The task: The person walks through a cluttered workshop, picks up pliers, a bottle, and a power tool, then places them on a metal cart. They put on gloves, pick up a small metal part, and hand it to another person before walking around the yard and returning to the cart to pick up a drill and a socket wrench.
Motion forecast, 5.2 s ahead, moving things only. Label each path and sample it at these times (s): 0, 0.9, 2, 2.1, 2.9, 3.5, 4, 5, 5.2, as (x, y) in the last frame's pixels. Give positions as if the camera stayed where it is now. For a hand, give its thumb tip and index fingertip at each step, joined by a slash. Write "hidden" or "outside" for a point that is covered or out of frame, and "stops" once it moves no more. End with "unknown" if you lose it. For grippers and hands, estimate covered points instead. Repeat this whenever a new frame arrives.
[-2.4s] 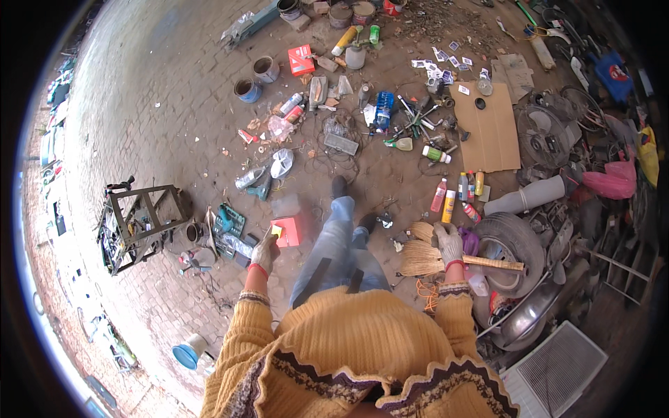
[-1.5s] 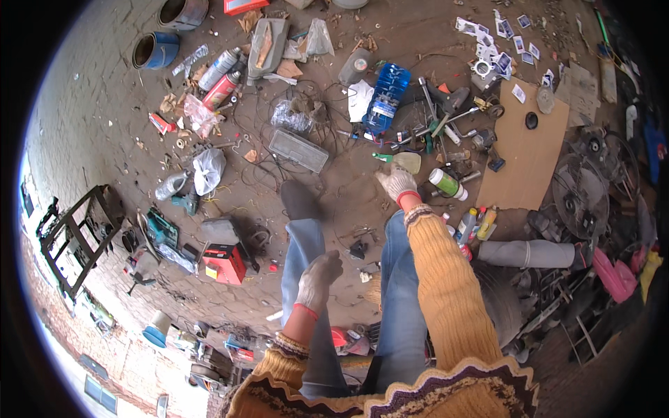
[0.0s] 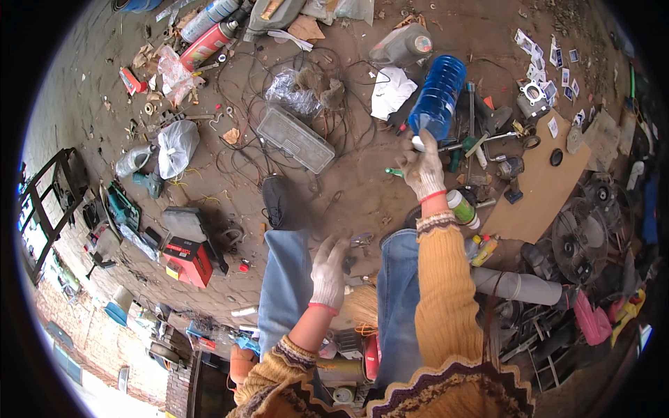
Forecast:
large blue plastic bottle: (437, 100) (356, 221) (362, 222) stops
grey plastic tool case: (296, 139) (296, 139) (339, 237) (340, 236) (305, 200) (326, 161) (327, 168) stops
grey glue gun with orange trigger: (491, 115) (491, 115) (491, 115) (491, 115) (499, 140) (530, 146) (524, 323) (495, 357) (475, 359)
left hand: (340, 243)/(342, 236) (327, 211)/(303, 203) (320, 250)/(335, 234) (327, 248)/(341, 233) (316, 210)/(306, 207) (337, 183)/(307, 169) (448, 287)/(457, 246) (443, 389)/(432, 375) (422, 396)/(415, 388)
right hand: (421, 133)/(412, 136) (365, 245)/(357, 250) (454, 185)/(462, 182) (463, 171)/(472, 168) (486, 145)/(483, 142) (521, 169)/(515, 155) (493, 352)/(495, 321) (472, 375)/(474, 352) (449, 386)/(461, 349)

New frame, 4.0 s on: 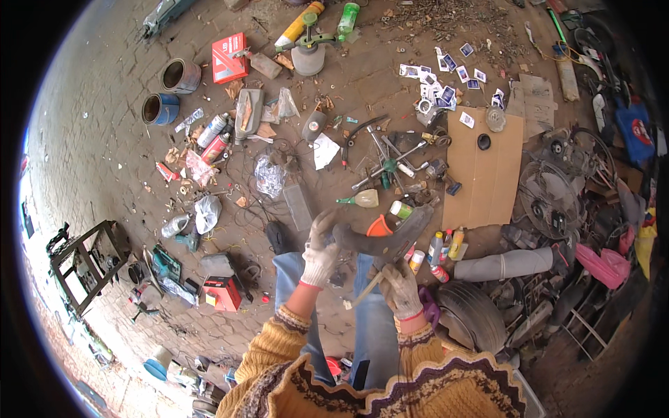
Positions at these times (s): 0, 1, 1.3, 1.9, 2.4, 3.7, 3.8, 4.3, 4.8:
grey glue gun with orange trigger: (389, 241) (408, 284) (392, 288) (393, 298) (425, 267) (420, 269) (413, 271) (395, 293) (358, 277)
left hand: (341, 236)/(334, 212) (388, 325)/(378, 316) (373, 332)/(368, 328) (382, 330)/(384, 339) (337, 324)/(331, 314) (366, 310)/(367, 300) (368, 307)/(365, 298) (362, 293)/(365, 285) (337, 299)/(332, 291)
right hand: (385, 270)/(385, 253) (402, 307)/(401, 291) (389, 318)/(397, 294) (403, 316)/(388, 304) (410, 295)/(420, 277) (406, 293)/(415, 276) (401, 293)/(417, 276) (398, 314)/(387, 305) (368, 304)/(374, 285)

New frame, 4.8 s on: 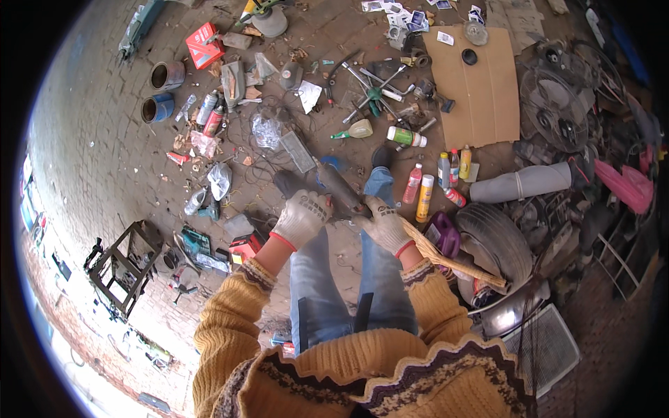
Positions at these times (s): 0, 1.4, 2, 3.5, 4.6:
grey glue gun with orange trigger: (340, 190) (310, 169) (298, 171) (285, 163) (283, 155)
left hand: (326, 216)/(320, 209) (324, 181)/(330, 177) (322, 184)/(319, 178) (298, 173)/(304, 168) (300, 166)/(304, 164)
right hand: (356, 217)/(361, 199) (408, 128)/(412, 129) (357, 166)/(354, 167) (358, 155)/(364, 152) (374, 107)/(390, 96)

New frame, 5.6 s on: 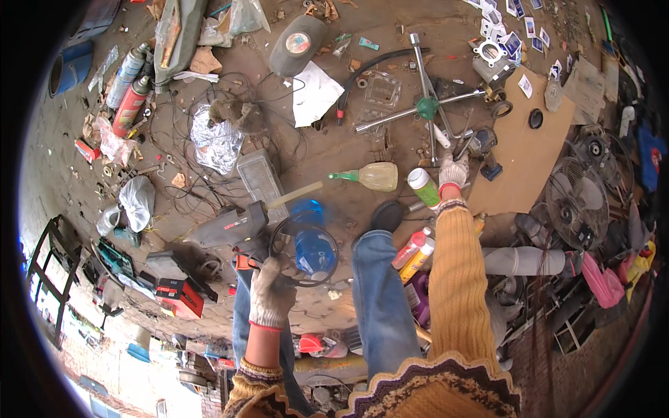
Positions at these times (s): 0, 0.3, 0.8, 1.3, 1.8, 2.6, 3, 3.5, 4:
grey glue gun with orange trigger: (238, 228) (239, 228) (252, 223) (253, 227) (253, 228) (243, 236) (256, 249) (241, 259) (218, 262)
green-handled screwdriver: hidden hidden hidden hidden (421, 209) (388, 290) (368, 304) (337, 323) (307, 324)
white-handled tool: (441, 137) (439, 132) (442, 134) (423, 150) (420, 181) (393, 265) (317, 319) (296, 335) (289, 324)
cross lug wrench with green hub: (426, 108) (426, 108) (426, 108) (420, 108) (418, 109) (389, 132) (389, 132) (389, 132) (395, 127)
left hand: (272, 261)/(281, 242) (272, 262)/(279, 246) (288, 259)/(296, 242) (289, 261)/(295, 244) (294, 267)/(291, 249) (280, 275)/(286, 258) (296, 302)/(306, 264) (284, 309)/(296, 273) (257, 301)/(275, 268)
right hand: (449, 148)/(459, 150) (425, 141)/(438, 124) (423, 138)/(438, 132) (417, 156)/(432, 148) (428, 174)/(416, 169) (402, 265)/(392, 246) (312, 310)/(324, 279) (338, 301)/(325, 292) (387, 134)/(398, 134)

